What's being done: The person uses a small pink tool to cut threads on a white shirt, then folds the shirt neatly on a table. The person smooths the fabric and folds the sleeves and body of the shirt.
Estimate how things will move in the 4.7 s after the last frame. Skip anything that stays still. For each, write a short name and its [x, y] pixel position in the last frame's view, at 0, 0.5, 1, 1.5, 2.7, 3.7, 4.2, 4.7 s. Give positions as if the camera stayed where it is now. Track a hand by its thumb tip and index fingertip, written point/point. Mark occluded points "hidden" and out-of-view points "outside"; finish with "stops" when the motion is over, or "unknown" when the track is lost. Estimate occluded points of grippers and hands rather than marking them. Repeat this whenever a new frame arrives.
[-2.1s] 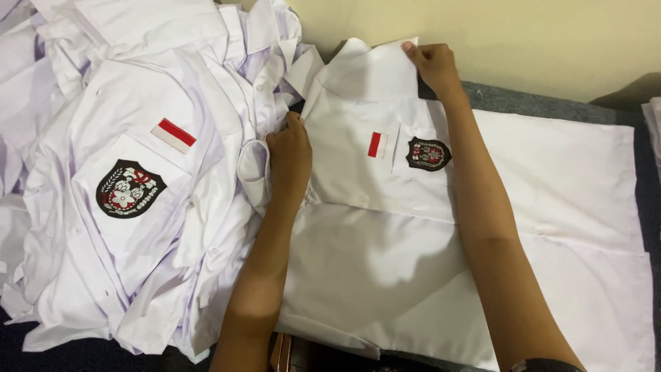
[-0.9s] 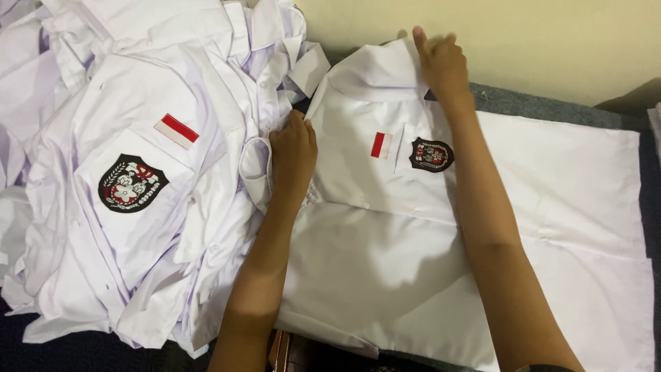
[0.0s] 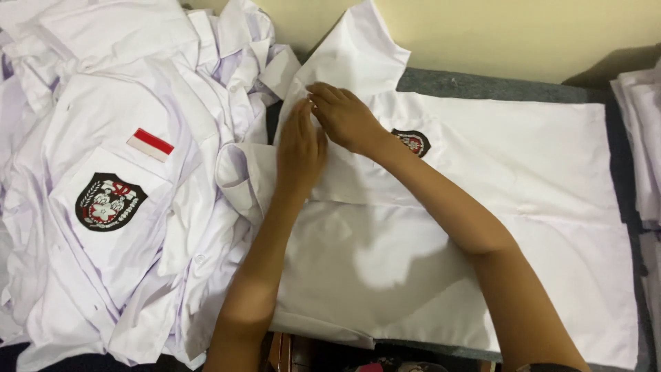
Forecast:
left hand: [322, 127]/[312, 104] [328, 138]/[318, 112] [365, 132]/[374, 108] [392, 124]/[392, 96] [387, 124]/[392, 94] [391, 125]/[392, 97] stops
right hand: [312, 110]/[312, 105] [482, 134]/[481, 111] [533, 129]/[536, 106] [508, 128]/[509, 107] [427, 129]/[414, 108] [588, 137]/[568, 110] [536, 174]/[535, 149] [631, 163]/[626, 153]

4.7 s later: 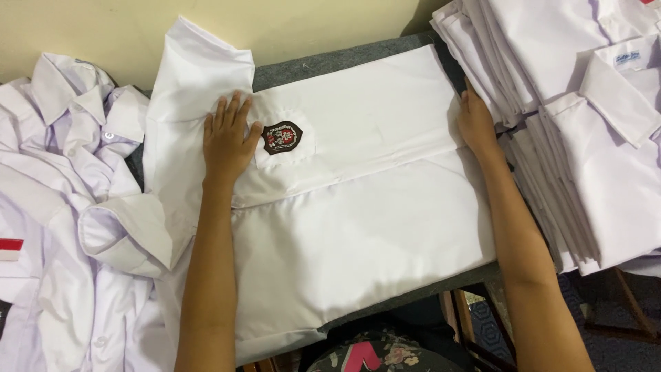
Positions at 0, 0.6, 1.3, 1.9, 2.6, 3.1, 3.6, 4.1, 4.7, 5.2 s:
right hand: [458, 84]/[457, 77] [454, 124]/[475, 90] [447, 145]/[450, 130] [442, 144]/[452, 122] [366, 176]/[352, 154] [431, 121]/[431, 97] [419, 96]/[424, 73] [419, 56]/[423, 42] [431, 42]/[430, 39] [434, 36]/[437, 26]

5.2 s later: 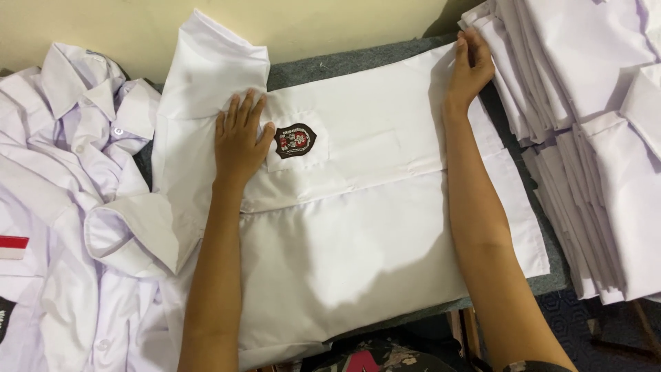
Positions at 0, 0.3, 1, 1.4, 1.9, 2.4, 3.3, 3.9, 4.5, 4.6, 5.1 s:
white school shirt with badge and flag patch: [336, 194] [336, 194] [335, 195] [336, 194] [337, 192] [338, 197] [330, 207] [334, 196] stops
left hand: [269, 127]/[264, 97] [269, 127]/[264, 97] [271, 126]/[264, 97] [269, 125]/[265, 98] [271, 130]/[266, 105] [312, 222]/[313, 192] [176, 268]/[173, 238] [218, 233]/[178, 203] [186, 237]/[170, 230] [197, 245]/[179, 247] [205, 231]/[181, 251]
right hand: [464, 40]/[467, 30] [468, 35]/[478, 26] [399, 51]/[398, 10] [290, 141]/[281, 118] [391, 123]/[386, 102] [402, 203]/[394, 171] [332, 225]/[322, 215] [222, 199]/[221, 198] [207, 212]/[216, 203] [213, 215]/[216, 206] [226, 217]/[221, 214]

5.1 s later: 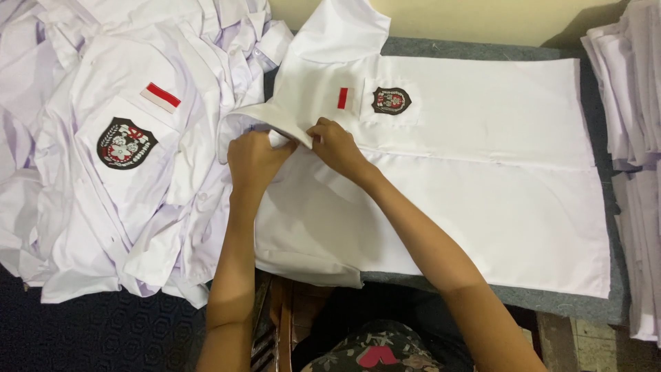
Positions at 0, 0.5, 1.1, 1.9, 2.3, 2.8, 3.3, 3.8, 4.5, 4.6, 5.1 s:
left hand: [301, 142]/[275, 154] [296, 142]/[274, 152] [297, 139]/[276, 151] [281, 130]/[253, 119] [275, 136]/[290, 129] [274, 135]/[287, 126] [279, 137]/[289, 128] [280, 138]/[289, 126] [279, 137]/[288, 125] [279, 137]/[288, 126] [254, 144]/[275, 143]
right hand: [314, 144]/[310, 141] [303, 142]/[305, 142] [299, 148]/[306, 140] [299, 150]/[303, 140] [311, 148]/[302, 144] [311, 142]/[299, 140] [313, 147]/[303, 143] [312, 156]/[308, 143] [321, 152]/[311, 150] [320, 150]/[308, 150] [304, 149]/[299, 144]

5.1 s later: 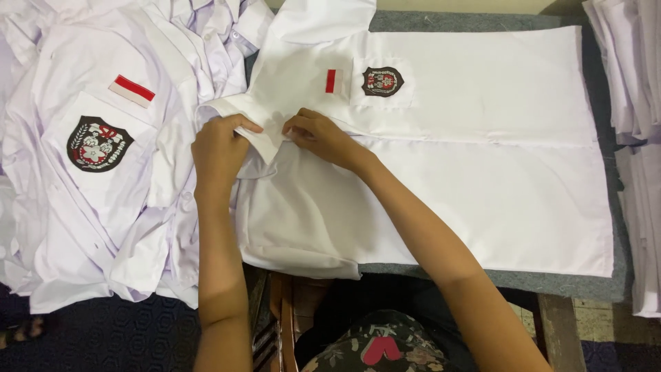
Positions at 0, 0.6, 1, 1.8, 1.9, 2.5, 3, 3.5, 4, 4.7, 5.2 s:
left hand: [239, 136]/[261, 133] [265, 145]/[267, 130] [264, 146]/[266, 128] [262, 149]/[262, 133] [261, 149]/[262, 133] [262, 149]/[262, 134] [258, 147]/[259, 132] [248, 146]/[261, 129] [241, 151]/[252, 131] [336, 146]/[330, 131] [334, 132]/[330, 131]
right hand: [293, 138]/[288, 133] [288, 149]/[279, 128] [287, 143]/[284, 138] [289, 149]/[276, 126] [295, 149]/[282, 133] [306, 142]/[282, 141] [294, 146]/[284, 139] [438, 150]/[434, 126] [535, 145]/[535, 116] [345, 141]/[345, 130] [344, 124]/[345, 127]

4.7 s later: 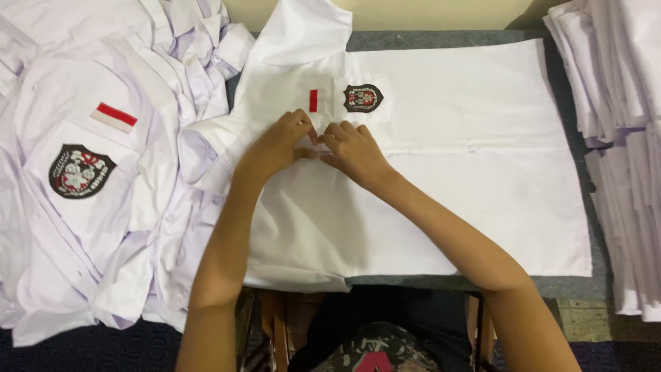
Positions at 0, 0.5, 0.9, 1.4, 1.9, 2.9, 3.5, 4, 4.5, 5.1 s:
left hand: [316, 159]/[310, 145] [314, 145]/[310, 145] [314, 139]/[311, 143] [314, 136]/[308, 147] [312, 134]/[308, 145] [315, 152]/[310, 141] stops
right hand: [326, 154]/[324, 143] [323, 137]/[324, 140] [320, 148]/[323, 145] [317, 157]/[325, 151] [316, 156]/[326, 153] [318, 149]/[326, 147] [320, 147]/[324, 147] [320, 145]/[324, 148] [316, 148]/[315, 151] [318, 143]/[316, 142]

